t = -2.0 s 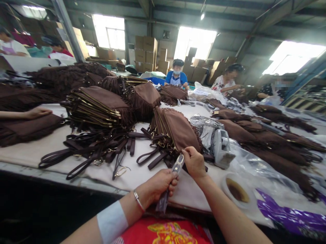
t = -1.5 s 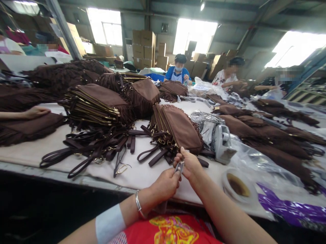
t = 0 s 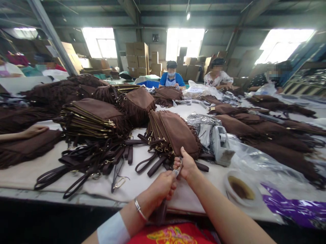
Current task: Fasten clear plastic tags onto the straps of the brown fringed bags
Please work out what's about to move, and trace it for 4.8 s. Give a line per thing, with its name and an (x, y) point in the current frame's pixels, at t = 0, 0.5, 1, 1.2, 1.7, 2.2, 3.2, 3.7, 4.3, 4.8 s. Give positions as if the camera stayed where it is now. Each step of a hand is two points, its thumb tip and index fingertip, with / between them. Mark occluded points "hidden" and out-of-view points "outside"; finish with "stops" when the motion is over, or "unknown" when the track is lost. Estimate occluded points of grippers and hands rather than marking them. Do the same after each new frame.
brown strap in clear plastic sleeve: (166, 193) (169, 185) (171, 182) (171, 182) (168, 189) (170, 190) (167, 189) (169, 190) (171, 205) (171, 197)
left hand: (178, 169)/(178, 178) (178, 166)/(177, 176) (181, 167)/(178, 176) (181, 167)/(179, 176) (176, 170)/(177, 179) (174, 174)/(175, 180) (172, 172)/(174, 175) (173, 172)/(177, 174) (174, 178)/(175, 180) (175, 177)/(177, 183)
right hand: (183, 147)/(181, 156) (203, 155)/(203, 154) unknown

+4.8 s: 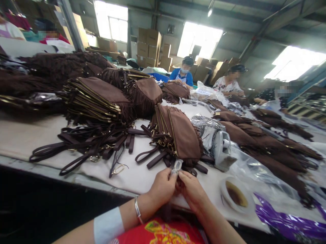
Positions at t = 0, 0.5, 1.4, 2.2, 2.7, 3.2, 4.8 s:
brown strap in clear plastic sleeve: (171, 192) (174, 194) (178, 195) (175, 192) (174, 192) (177, 189) (179, 175)
left hand: (177, 173)/(178, 179) (176, 171)/(176, 175) (179, 175)/(180, 182) (180, 175)/(179, 178) (183, 176)/(183, 180) (175, 155)/(177, 150) (186, 164)/(181, 165)
right hand: (177, 171)/(175, 176) (181, 174)/(177, 174) (180, 178)/(181, 184) (184, 171)/(183, 178) (180, 173)/(182, 176) (187, 171)/(187, 172) (270, 185)/(263, 186)

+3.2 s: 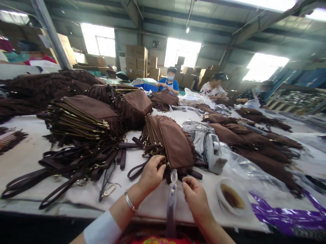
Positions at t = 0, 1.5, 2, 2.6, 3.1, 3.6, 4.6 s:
brown strap in clear plastic sleeve: (172, 203) (174, 187) (174, 188) (174, 189) (174, 209) (173, 211) (176, 211)
small translucent white wrapping strip: hidden hidden hidden hidden (188, 174) (184, 184) (183, 184)
left hand: (167, 167)/(168, 161) (179, 175)/(175, 175) unknown
right hand: (181, 182)/(181, 183) (261, 183)/(256, 185) unknown

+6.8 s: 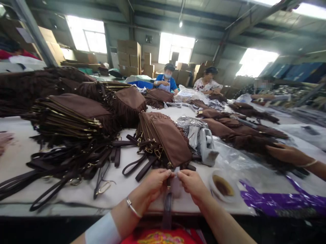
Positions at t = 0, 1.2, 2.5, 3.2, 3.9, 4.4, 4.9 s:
small translucent white wrapping strip: (176, 182) (178, 175) (175, 177) (176, 177) (174, 174) (174, 180) (173, 187)
left hand: (174, 172)/(175, 176) (177, 172)/(174, 176) (172, 168)/(171, 171) (177, 174)/(175, 177) (176, 168)/(171, 174) (179, 169)/(174, 175) (171, 177)/(169, 183)
right hand: (176, 171)/(178, 179) (213, 181)/(210, 178) (180, 183)/(178, 189) (181, 178)/(183, 165) (179, 184)/(181, 190) (176, 187)/(175, 187) (172, 180)/(172, 184)

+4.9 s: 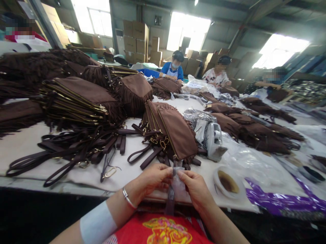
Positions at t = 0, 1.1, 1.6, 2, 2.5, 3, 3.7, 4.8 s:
brown strap in clear plastic sleeve: (171, 198) (170, 191) (170, 190) (169, 191) (168, 192) (168, 192) (166, 192) (164, 191)
small translucent white wrapping strip: (178, 179) (172, 161) (172, 159) (170, 159) (162, 160) (162, 162) (167, 163) (168, 161)
left hand: (177, 169)/(174, 174) (176, 156)/(172, 164) (174, 156)/(171, 164) (171, 160)/(169, 165) (152, 158)/(155, 158) (157, 160)/(157, 164) (165, 162)/(162, 162) (171, 162)/(168, 169)
right hand: (178, 172)/(177, 176) (175, 165)/(175, 164) (176, 157)/(173, 160) (174, 156)/(173, 159) (175, 155)/(172, 158) (173, 157)/(170, 160) (171, 158)/(168, 160) (195, 160)/(191, 155)

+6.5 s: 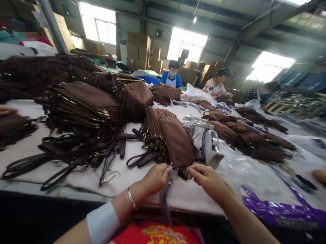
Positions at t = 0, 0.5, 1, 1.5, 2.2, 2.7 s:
right hand: (191, 170)/(189, 177) (168, 166)/(172, 177) (168, 165)/(171, 175) (168, 172)/(169, 179) (173, 173)/(171, 175) (168, 169)/(170, 177)

